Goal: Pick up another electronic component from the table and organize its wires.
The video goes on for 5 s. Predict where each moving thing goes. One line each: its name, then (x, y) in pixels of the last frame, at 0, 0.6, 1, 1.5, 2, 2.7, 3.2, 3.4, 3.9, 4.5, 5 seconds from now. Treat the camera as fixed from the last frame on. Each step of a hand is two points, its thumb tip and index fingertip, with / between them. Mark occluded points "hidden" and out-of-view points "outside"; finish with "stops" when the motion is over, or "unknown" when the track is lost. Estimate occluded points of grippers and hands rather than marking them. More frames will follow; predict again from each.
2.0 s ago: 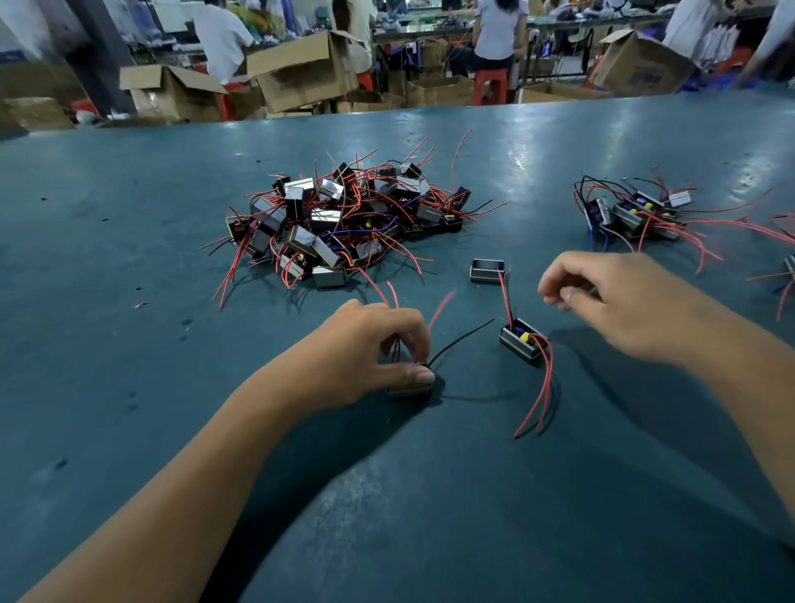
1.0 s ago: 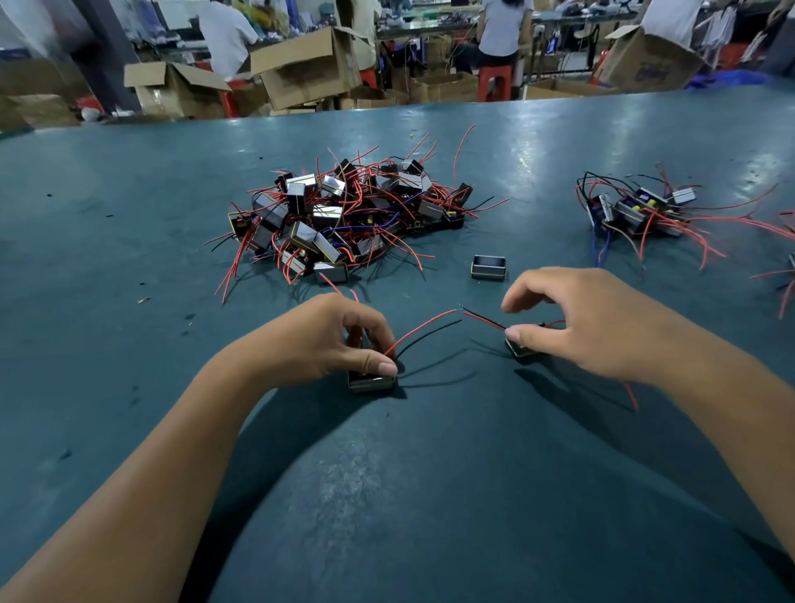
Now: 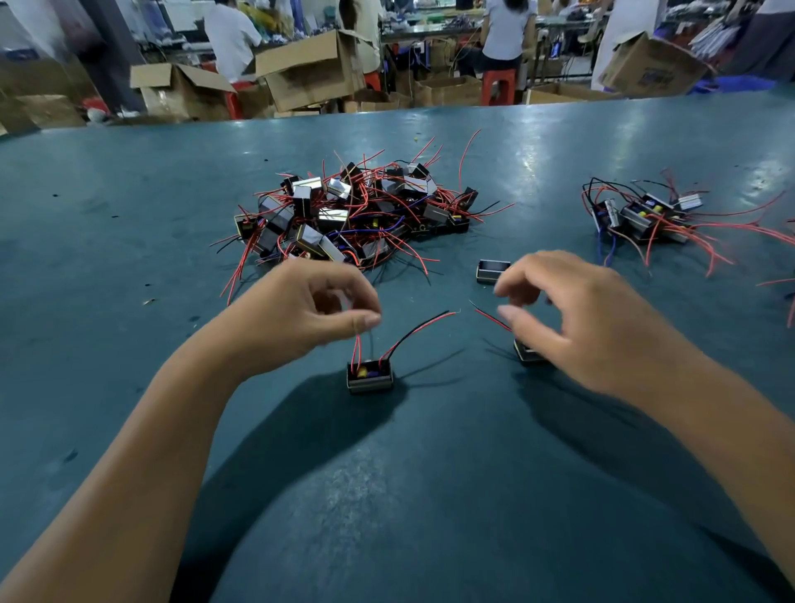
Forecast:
small black electronic module with red and black wires: (369, 375) (374, 375) (376, 376) (377, 375) (376, 375) (368, 350) (374, 353) (377, 355) (385, 359) hidden hidden
small black electronic module with red and black wires: (533, 349) (533, 349) (533, 349) (533, 349) (533, 349) (518, 329) (507, 334) (506, 330) (497, 335) (476, 381) (461, 399)
left hand: (379, 320)/(376, 322) (370, 375)/(384, 378) (369, 376)/(370, 385) (370, 376)/(367, 389) (373, 371)/(369, 388) (380, 350)/(370, 341) (458, 325)/(446, 335) (450, 334)/(439, 344) (440, 309)/(427, 321) (446, 342)/(430, 344) (445, 342)/(438, 334)
right hand: (499, 309)/(496, 290) (419, 387)/(406, 348) (424, 386)/(408, 349) (554, 262)/(542, 260) (549, 298)/(540, 301) (522, 349)/(512, 326) (502, 351)/(502, 328) (503, 349)/(503, 324) (493, 353)/(468, 321) (468, 400)/(447, 367) (423, 398)/(428, 398)

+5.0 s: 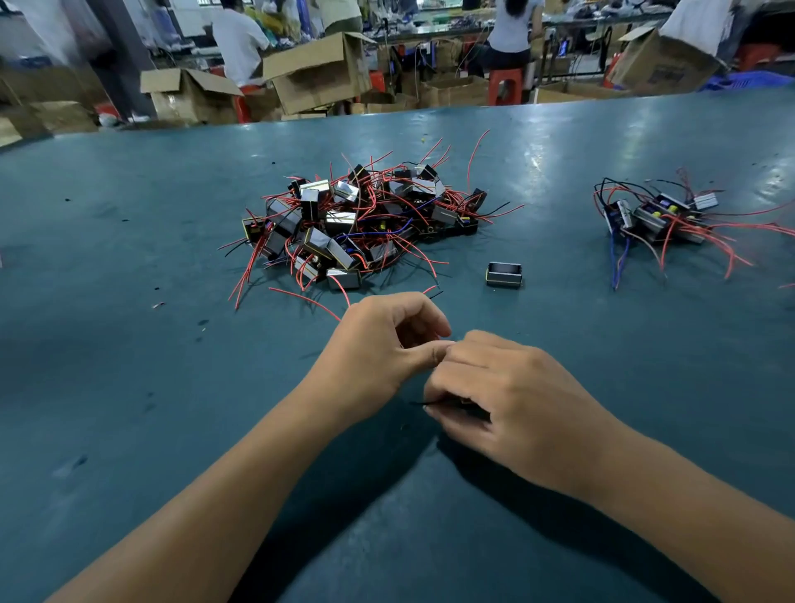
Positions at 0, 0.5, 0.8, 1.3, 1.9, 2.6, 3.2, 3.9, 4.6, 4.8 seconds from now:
small black electronic module with red and black wires: (473, 408) (488, 373) (499, 355) (515, 338) (502, 358) (500, 359) (504, 354) (510, 347) (507, 357) (509, 359)
left hand: (455, 347)/(448, 339) (418, 309)/(417, 295) (427, 313)/(425, 297) (438, 323)/(437, 329) (451, 319)/(445, 335) (457, 329)/(454, 341) (453, 315)/(458, 297) (447, 324)/(460, 316) (443, 333)/(456, 335) (445, 329)/(444, 337)
right hand: (433, 406)/(438, 406) (451, 367)/(459, 367) (458, 347)/(463, 350) (471, 327)/(471, 329) (469, 321)/(462, 314) (464, 317)/(465, 319) (469, 318)/(468, 327) (458, 342)/(455, 343) (457, 358)/(457, 363) (453, 361)/(458, 369)

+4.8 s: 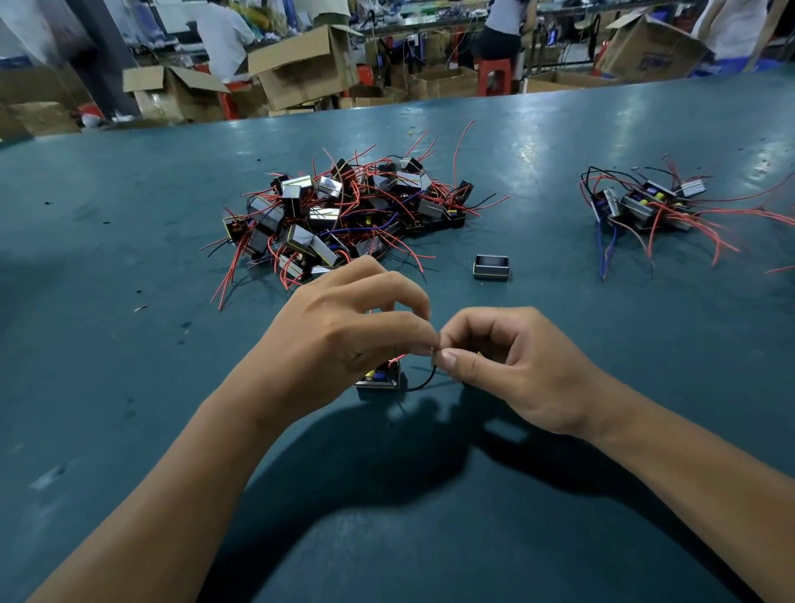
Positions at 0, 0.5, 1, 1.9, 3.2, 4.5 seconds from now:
left hand: (426, 325)/(427, 332) (434, 339)/(432, 342) (428, 339)/(408, 364) (429, 349)/(424, 346) (425, 332)/(408, 354) (427, 333)/(430, 329)

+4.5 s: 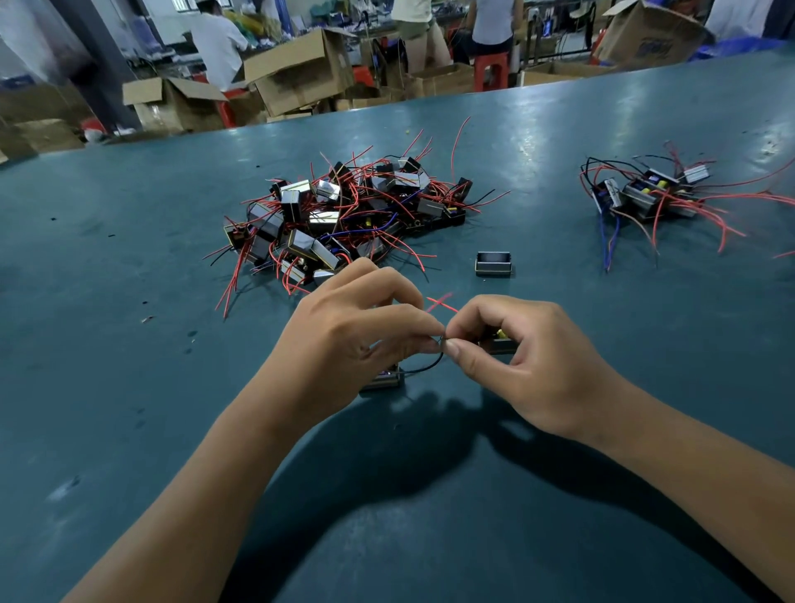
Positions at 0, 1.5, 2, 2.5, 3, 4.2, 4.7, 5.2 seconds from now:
small black electronic module with red and black wires: (499, 342) (496, 352) (488, 367) (500, 378) (500, 378) (494, 375) stops
left hand: (431, 332)/(434, 328) (440, 337)/(427, 358) (410, 306)/(412, 306) (420, 317)/(418, 301) (418, 317)/(424, 306) (440, 316)/(439, 339) stops
right hand: (447, 343)/(450, 348) (445, 354)/(451, 358) (439, 365)/(450, 370) (473, 302)/(474, 305) (435, 342)/(437, 332) (457, 315)/(455, 320) (453, 313)/(451, 318) (449, 314)/(449, 317)

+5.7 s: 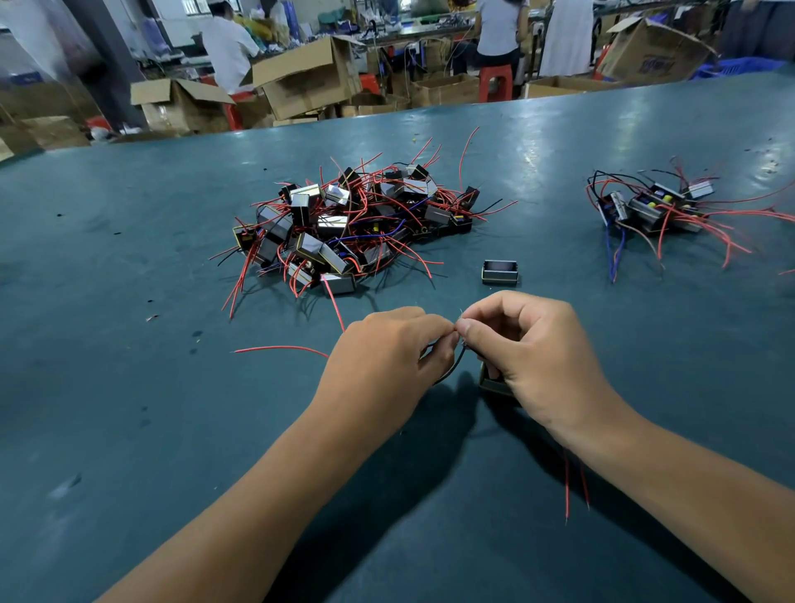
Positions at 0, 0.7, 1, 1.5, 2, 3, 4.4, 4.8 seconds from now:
small black electronic module with red and black wires: hidden hidden (386, 397) (383, 400) (378, 402) (367, 407) (391, 404) (389, 404)
small black electronic module with red and black wires: (499, 383) (498, 380) (497, 383) (494, 395) (504, 363) (495, 401) (500, 386) (502, 388)
left hand: (450, 330)/(444, 343) (445, 325)/(452, 323) (441, 325)/(453, 319) (446, 335)/(439, 335) (443, 333)/(437, 356) (447, 357)/(436, 356) (437, 322)/(440, 325) (441, 331)/(456, 319)
right hand: (458, 322)/(462, 329) (457, 324)/(460, 334) (450, 340)/(453, 347) (448, 354)/(456, 360) (451, 347)/(459, 359) (444, 370)/(452, 377) (457, 330)/(466, 341) (460, 333)/(466, 344)

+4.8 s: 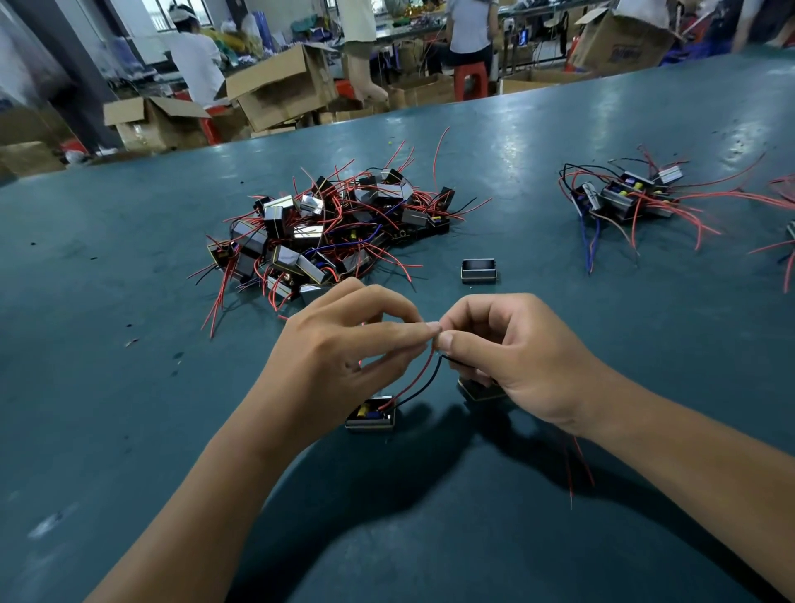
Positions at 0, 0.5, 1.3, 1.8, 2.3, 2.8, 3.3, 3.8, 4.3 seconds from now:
small black electronic module with red and black wires: (370, 414) (364, 420) (373, 422) (378, 423) (374, 411) (366, 410) (355, 407) (359, 397) (407, 369)
small black electronic module with red and black wires: (481, 389) (482, 398) (479, 393) (482, 386) (489, 383) (491, 371) (493, 370) (491, 365) (465, 366)
left hand: (417, 336)/(432, 323) (420, 352)/(425, 342) (432, 345)/(420, 363) (434, 327)/(426, 348) (427, 345)/(421, 358) (428, 348)/(417, 351) (391, 323)/(396, 333) (378, 413)/(379, 364) (432, 359)/(409, 342)
right hand: (437, 337)/(443, 347) (431, 359)/(442, 366) (430, 361)/(439, 368) (433, 344)/(442, 353) (442, 331)/(448, 340) (444, 343)/(451, 341) (461, 317)/(452, 314) (485, 375)/(482, 350) (448, 367)/(473, 355)

